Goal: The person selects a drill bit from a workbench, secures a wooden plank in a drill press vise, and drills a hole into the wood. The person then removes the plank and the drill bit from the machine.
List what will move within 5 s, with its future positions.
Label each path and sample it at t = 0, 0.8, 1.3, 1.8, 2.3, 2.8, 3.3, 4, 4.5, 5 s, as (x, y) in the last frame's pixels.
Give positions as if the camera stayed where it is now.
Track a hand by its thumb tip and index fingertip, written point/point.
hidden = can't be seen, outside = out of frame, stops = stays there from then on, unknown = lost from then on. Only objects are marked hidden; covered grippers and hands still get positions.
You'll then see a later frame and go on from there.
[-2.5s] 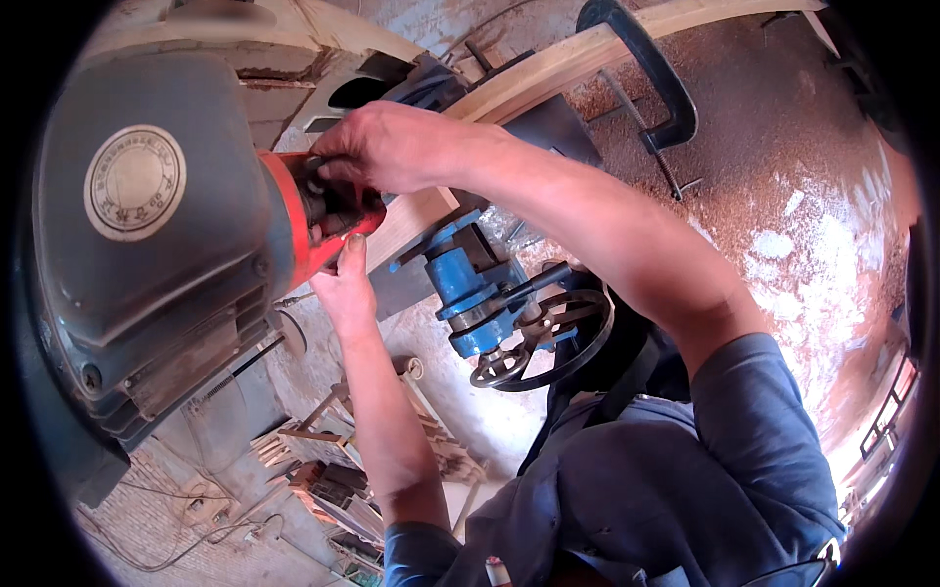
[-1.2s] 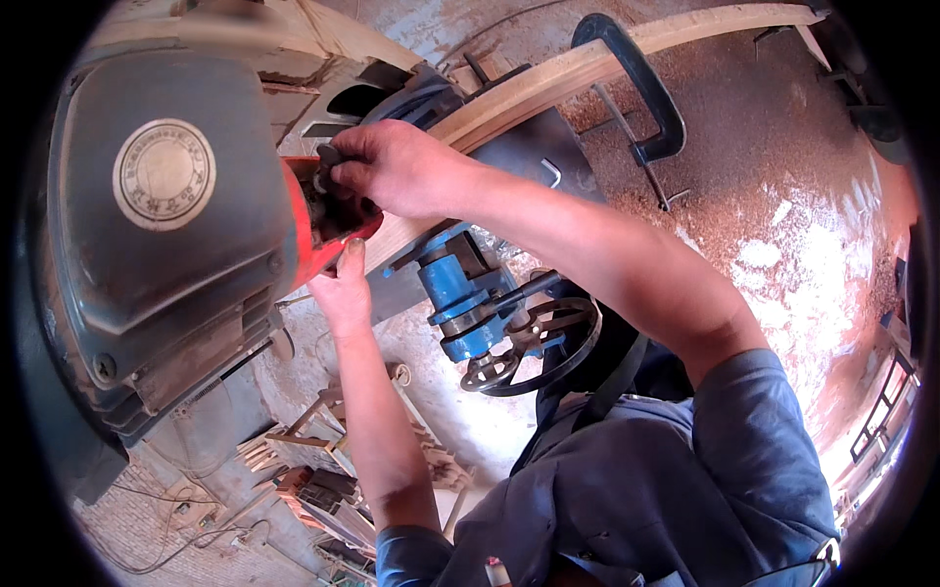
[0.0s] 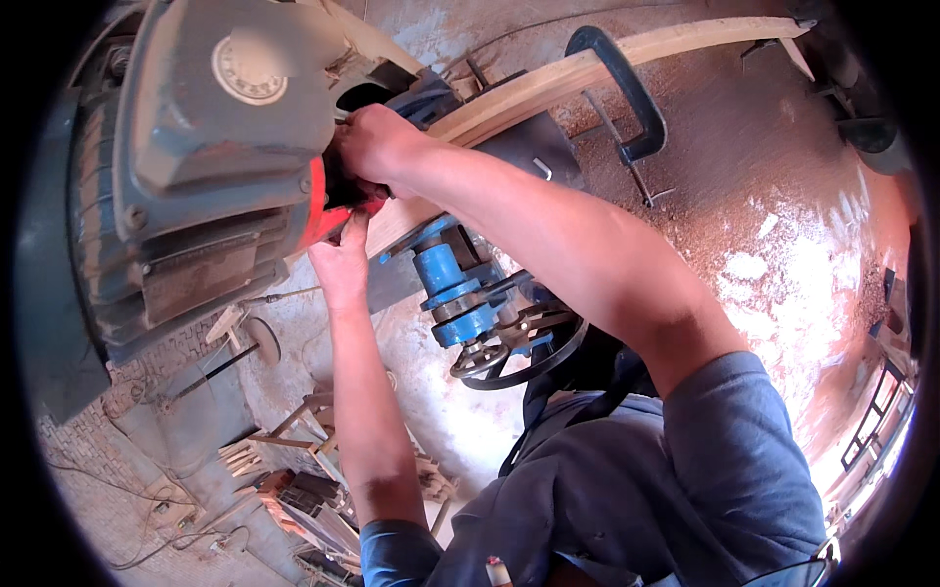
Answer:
small dark metal chuck key: (338, 135) (344, 149) (337, 159) (338, 130) (333, 124) (357, 153) (344, 159) hidden hidden hidden
left hand: (361, 205)/(345, 187) (358, 215)/(336, 196) (360, 212)/(337, 192) (361, 208)/(348, 194) (363, 212)/(342, 197) (360, 209)/(328, 197) (358, 208)/(328, 198) (373, 210)/(358, 190) (385, 193)/(368, 176) (375, 204)/(363, 192)
right hand: (331, 135)/(338, 164) (355, 166)/(345, 154) (352, 180)/(342, 159) (337, 139)/(330, 129) (331, 134)/(332, 138) (367, 168)/(364, 161) (356, 175)/(347, 159) (344, 170)/(345, 157) (372, 148)/(367, 167) (370, 115)/(366, 126)

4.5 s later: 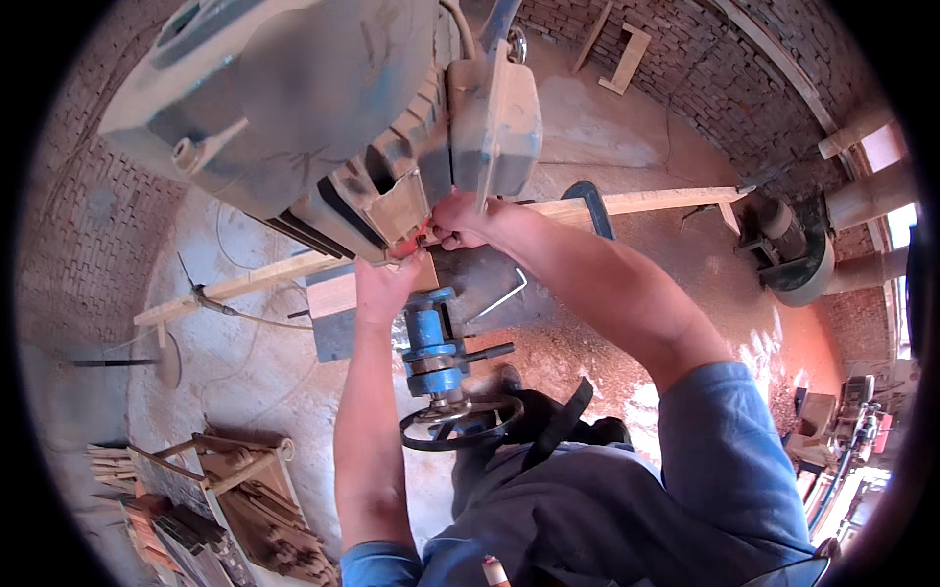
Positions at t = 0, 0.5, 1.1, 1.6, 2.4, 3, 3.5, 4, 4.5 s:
left hand: (420, 250)/(410, 232) (408, 255)/(399, 243) (405, 253)/(386, 222) (402, 253)/(380, 230) (421, 251)/(410, 232) (416, 253)/(403, 239) (404, 254)/(382, 222) (404, 251)/(383, 219) (408, 249)/(396, 227)
right hand: (425, 212)/(422, 224) (434, 188)/(424, 195) (418, 224)/(413, 223) (404, 216)/(408, 206) (422, 232)/(427, 237) (431, 189)/(425, 187) (422, 224)/(416, 219) (416, 217)/(408, 207) (402, 206)/(410, 197)

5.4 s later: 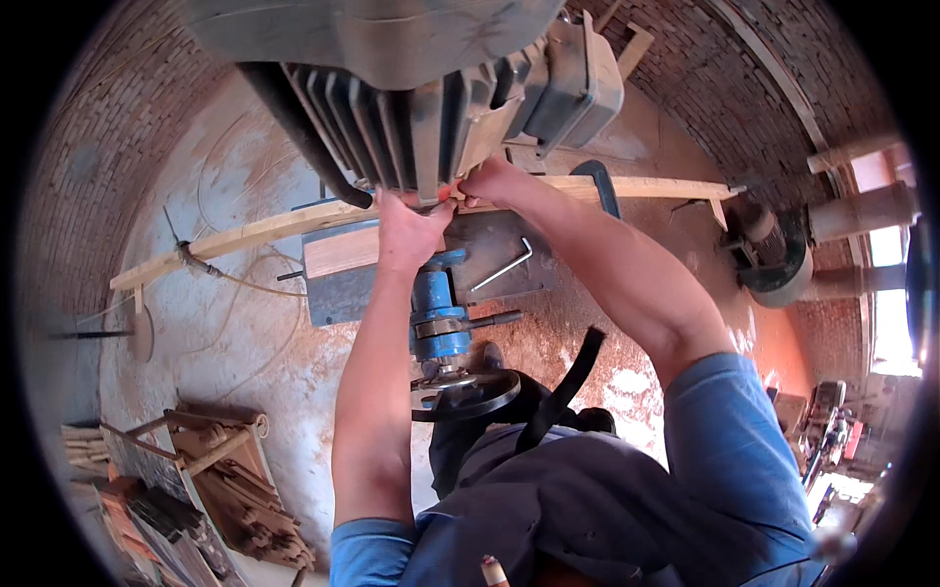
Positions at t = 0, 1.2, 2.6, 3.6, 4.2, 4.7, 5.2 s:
left hand: (447, 204)/(421, 181) (423, 206)/(405, 175) (433, 205)/(420, 179) (454, 211)/(430, 193) (453, 214)/(427, 205) (404, 243)/(346, 208) (469, 502)/(442, 506)
right hand: (442, 179)/(439, 188) (453, 118)/(438, 129) (439, 160)/(433, 160) (443, 191)/(439, 186) (449, 187)/(441, 186) (466, 137)/(455, 146) (524, 306)/(529, 318)

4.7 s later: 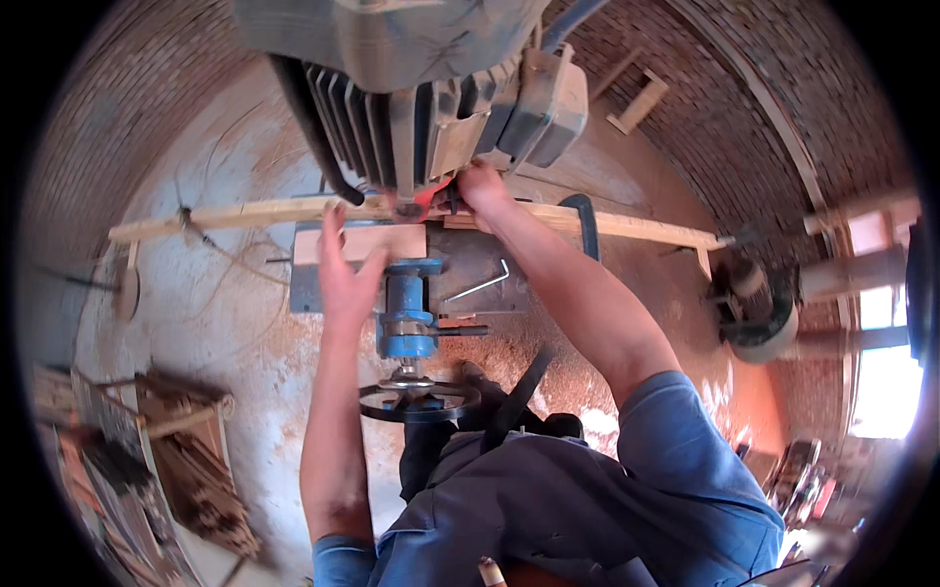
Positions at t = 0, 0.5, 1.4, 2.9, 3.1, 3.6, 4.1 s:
claw hammer with black handle: hidden outside outside (534, 303) (524, 299) (530, 295) (531, 296)
left hand: (381, 248)/(333, 206) (411, 508)/(385, 509) outside (423, 208)/(425, 178) (417, 206)/(421, 177) (425, 201)/(425, 176) (429, 207)/(424, 183)
right hand: (455, 158)/(444, 165) (488, 325)/(493, 338) (488, 452)/(492, 451) (491, 299)/(496, 314) (479, 294)/(482, 314) (481, 288)/(486, 305) (489, 298)/(493, 311)

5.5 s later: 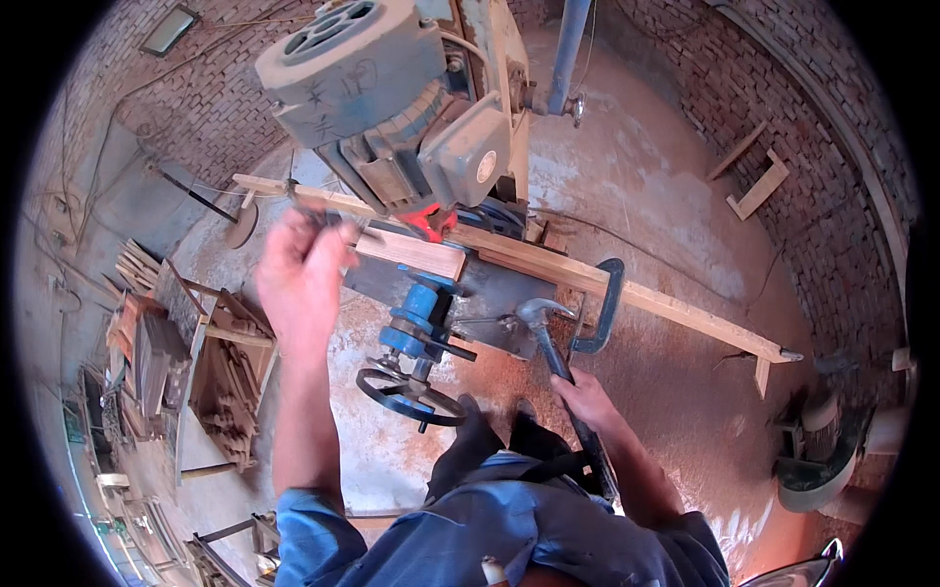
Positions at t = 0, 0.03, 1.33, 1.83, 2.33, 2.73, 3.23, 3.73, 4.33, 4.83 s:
small dark metal chuck key: (329, 222) (315, 206) hidden hidden hidden hidden hidden hidden hidden hidden
claw hammer with black handle: (564, 379) (562, 379) (472, 380) (307, 554) outside hidden hidden hidden hidden hidden
left hand: (345, 224)/(326, 205) (338, 212)/(320, 193) (459, 438)/(427, 407) (358, 580)/(345, 580) outside outside/(284, 586) (339, 305)/(340, 293) (440, 236)/(441, 224) (441, 221)/(444, 216) (442, 221)/(445, 215)
right hand: (554, 379)/(558, 391) (552, 380)/(556, 391) (462, 387)/(458, 382) (362, 514)/(352, 503) (416, 456)/(421, 448) (487, 362)/(489, 363) (528, 369)/(526, 371) (508, 401)/(508, 399) (515, 353)/(515, 350) (492, 229)/(513, 215)

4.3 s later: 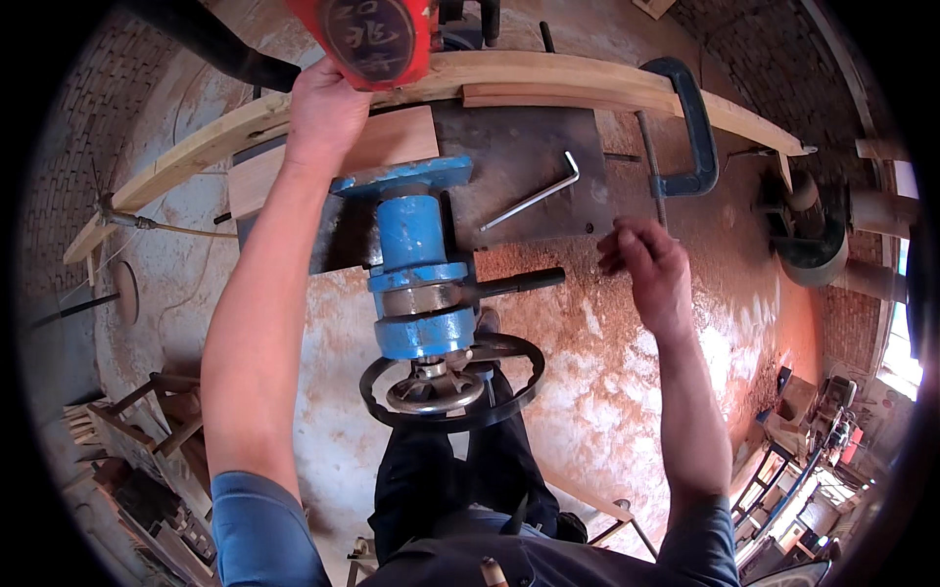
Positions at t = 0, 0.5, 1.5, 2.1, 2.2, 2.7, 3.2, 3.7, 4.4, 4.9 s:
silver L-shaped hex key: (536, 197) (536, 197) (536, 197) (536, 197) (536, 197) (536, 197) (536, 197) (534, 205) (594, 216) (453, 107)
bent black locking lever: (489, 18) (489, 18) (488, 13) (493, 36) (499, 47) (507, 35) (506, 15) stops
left hand: (381, 59)/(378, 51) (385, 56)/(382, 47) (390, 57)/(388, 46) (386, 57)/(382, 45) (386, 56)/(383, 45) (382, 59)/(381, 47) (359, 76)/(359, 68) (302, 214)/(295, 188) (309, 213)/(295, 181) (308, 219)/(289, 184)
right hand: (624, 232)/(611, 227) (524, 22)/outside (476, 10)/(468, 6) (485, 11)/(487, 26) (495, 9)/(494, 38) outside/(501, 49) (540, 88)/(544, 115) (567, 167)/(584, 161) (590, 131)/(571, 127) (430, 72)/(418, 81)

